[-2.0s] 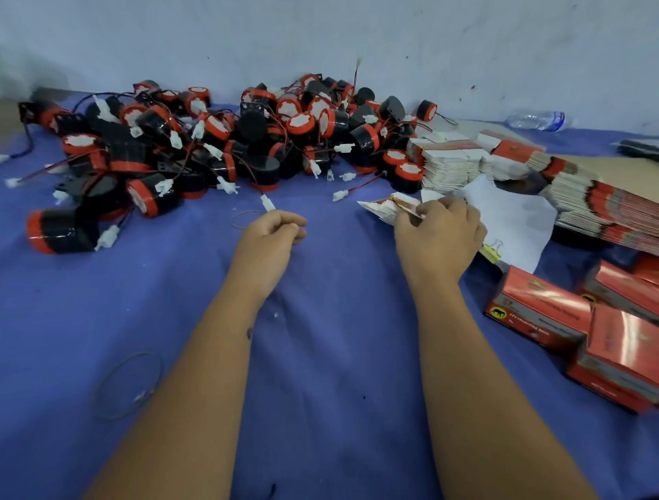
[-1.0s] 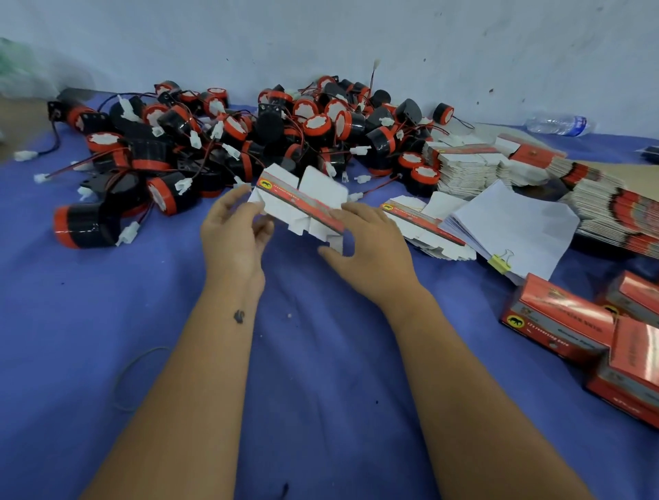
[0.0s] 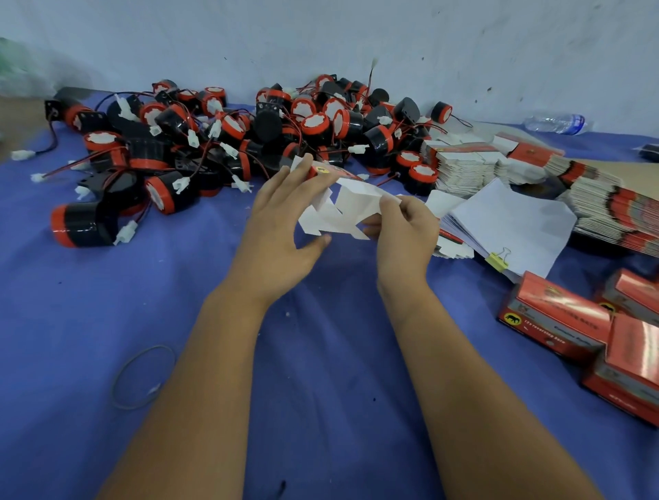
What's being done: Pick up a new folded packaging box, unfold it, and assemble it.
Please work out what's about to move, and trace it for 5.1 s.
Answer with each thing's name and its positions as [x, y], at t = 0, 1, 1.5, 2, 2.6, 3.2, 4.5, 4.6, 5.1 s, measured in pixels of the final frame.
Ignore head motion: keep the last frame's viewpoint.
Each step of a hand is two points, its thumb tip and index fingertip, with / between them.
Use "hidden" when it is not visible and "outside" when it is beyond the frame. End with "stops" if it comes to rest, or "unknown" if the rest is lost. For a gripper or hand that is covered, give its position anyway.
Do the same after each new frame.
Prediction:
red and white packaging box: [340, 201] [332, 223] [324, 222] [326, 224] [325, 227] [329, 225] [327, 231] [326, 230] [326, 186]
left hand: [320, 237]/[332, 172] [328, 209]/[316, 174] [303, 204]/[307, 160] [299, 204]/[313, 171] [298, 203]/[313, 176] [300, 200]/[318, 168] [311, 207]/[310, 193] [303, 204]/[312, 199] [268, 181]/[297, 206]
right hand: [385, 205]/[376, 213] [349, 211]/[338, 196] [338, 216]/[330, 179] [338, 211]/[322, 183] [335, 219]/[322, 185] [341, 202]/[326, 186] [332, 224]/[332, 188] [335, 216]/[335, 190] [348, 200]/[344, 202]

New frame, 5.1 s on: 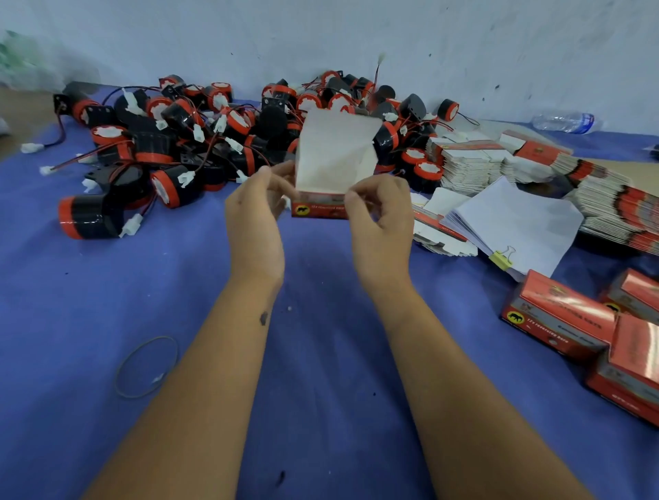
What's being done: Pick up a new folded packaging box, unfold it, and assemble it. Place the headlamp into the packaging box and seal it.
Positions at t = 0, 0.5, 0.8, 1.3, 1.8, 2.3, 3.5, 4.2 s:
red and white packaging box: [329, 180] [287, 203] [287, 203] [287, 203] [287, 203] [287, 203] [303, 207] [306, 211]
black and red wired headlamp: [176, 186] [176, 186] [167, 180] [187, 170] [169, 115] [285, 159] [300, 206] [304, 208]
left hand: [272, 176]/[301, 201] [229, 190]/[234, 184] [206, 209]/[182, 163] [191, 143]/[168, 152] [129, 94]/[200, 88] [270, 122]/[318, 173] [298, 193]/[296, 178] [303, 195]/[297, 183]
right hand: [352, 195]/[347, 197] [326, 213]/[327, 198] [310, 226]/[307, 207] [321, 218]/[320, 180] [308, 210]/[318, 149] [327, 193]/[356, 135] [311, 211]/[317, 200] [324, 213]/[329, 212]

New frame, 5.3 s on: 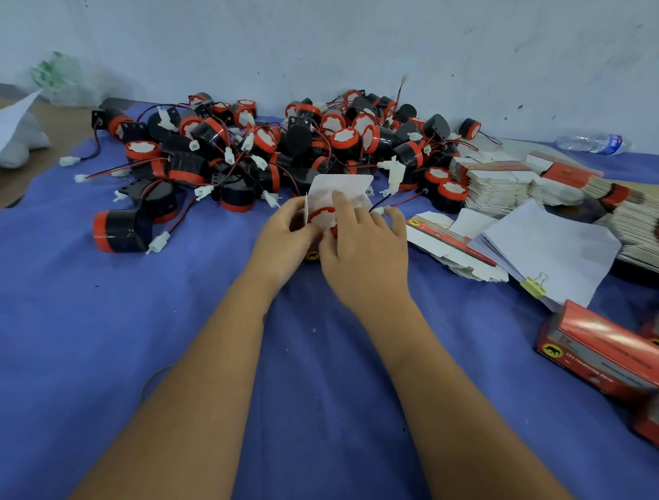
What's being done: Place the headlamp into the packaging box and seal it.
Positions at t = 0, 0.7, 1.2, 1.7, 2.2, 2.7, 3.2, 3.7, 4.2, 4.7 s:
red and white packaging box: [329, 225] [337, 236] [337, 238] [335, 235] [339, 236] stops
black and red wired headlamp: [324, 221] [326, 231] [325, 235] [322, 232] [330, 234] [331, 236] [327, 236] [333, 237] stops
left hand: [321, 220]/[327, 200] [331, 224]/[329, 204] [325, 228]/[329, 205] [330, 225]/[332, 207] [330, 231]/[338, 204] [331, 228]/[335, 202] [333, 230]/[337, 206] [335, 229]/[334, 204] [329, 217]/[345, 210] [331, 222]/[341, 197]
right hand: [331, 229]/[337, 203] [384, 209]/[391, 167] [367, 207]/[369, 195] [334, 216]/[335, 222] [351, 222]/[357, 220] [374, 222]/[361, 217] [351, 226]/[354, 228] [364, 236]/[359, 221] [364, 233]/[358, 230] [364, 237]/[355, 205]

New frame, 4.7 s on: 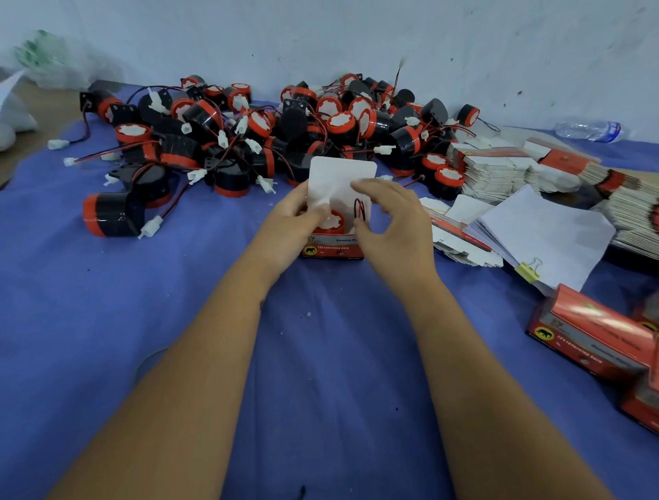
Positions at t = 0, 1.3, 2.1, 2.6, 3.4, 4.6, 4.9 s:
red and white packaging box: [336, 224] [333, 237] [327, 234] [334, 228] [336, 230] [336, 219] [333, 219]
left hand: [326, 207]/[336, 180] [332, 221]/[332, 212] [318, 230]/[328, 210] [323, 218]/[329, 204] [321, 223]/[329, 203] [314, 230]/[314, 221] [322, 225]/[322, 221]
right hand: [360, 222]/[351, 188] [375, 236]/[345, 213] [342, 235]/[341, 208] [347, 225]/[349, 206] [344, 244]/[347, 209] [357, 228]/[354, 223] [355, 227]/[353, 226]

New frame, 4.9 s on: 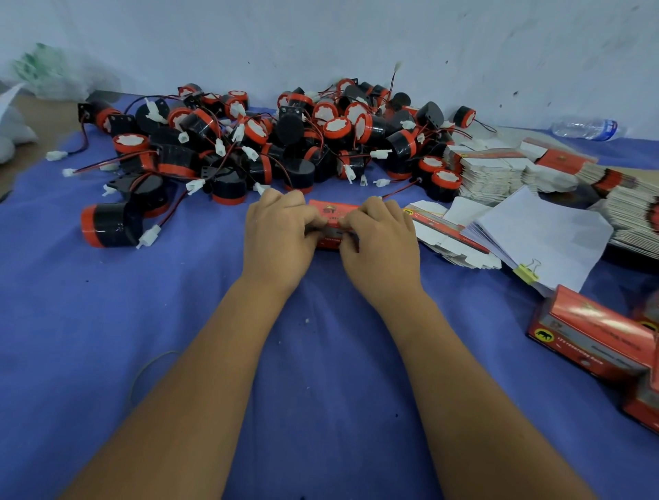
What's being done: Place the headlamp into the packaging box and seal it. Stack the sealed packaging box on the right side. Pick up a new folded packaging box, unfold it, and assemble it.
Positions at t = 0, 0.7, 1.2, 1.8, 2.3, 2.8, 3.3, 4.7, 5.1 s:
red and white packaging box: [331, 225] [348, 225] [527, 213] [602, 280] stops
red and white packaging box: [448, 231] [448, 231] [448, 231] [449, 211] [450, 222] [398, 232] [317, 210] [354, 214] [343, 222]
left hand: [320, 231]/[320, 226] [321, 211]/[318, 187] [491, 220]/[515, 196] [422, 226]/[449, 217] [344, 228]/[361, 223] [326, 210]/[333, 204] [269, 189]/[274, 175] [340, 224]/[342, 175] [328, 198]/[323, 170]
right hand: [352, 233]/[351, 231] [366, 218]/[376, 197] [535, 214]/[544, 191] [463, 210]/[459, 190] [422, 235]/[415, 232] [337, 242]/[335, 241] [329, 231]/[332, 249] [396, 198]/[381, 202] [361, 199]/[363, 198]

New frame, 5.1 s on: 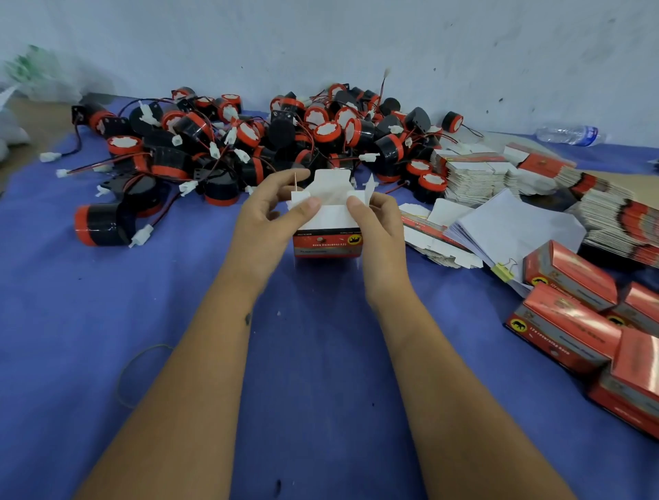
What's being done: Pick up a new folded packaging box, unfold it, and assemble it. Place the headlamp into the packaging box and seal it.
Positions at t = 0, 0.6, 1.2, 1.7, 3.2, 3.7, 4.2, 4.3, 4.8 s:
red and white packaging box: [329, 221] [322, 224] [327, 229] [329, 231] [322, 226] [311, 217] stops
black and red wired headlamp: [105, 224] [105, 224] [105, 224] [105, 224] [105, 224] [116, 210] [127, 196] [138, 187] [239, 166]
left hand: [316, 199]/[311, 172] [296, 187]/[314, 179] [305, 204]/[318, 194] [313, 212]/[316, 184] [287, 214]/[294, 228] [142, 218]/[121, 174] [149, 208]/[104, 171] [159, 190]/[89, 172] [252, 185]/[228, 155]
right hand: [348, 200]/[350, 199] [346, 217]/[344, 177] [337, 221]/[330, 196] [340, 225]/[335, 198] [334, 225]/[338, 207] [325, 224]/[332, 186] [303, 234]/[296, 206] [304, 234]/[297, 208] [316, 223]/[308, 202]

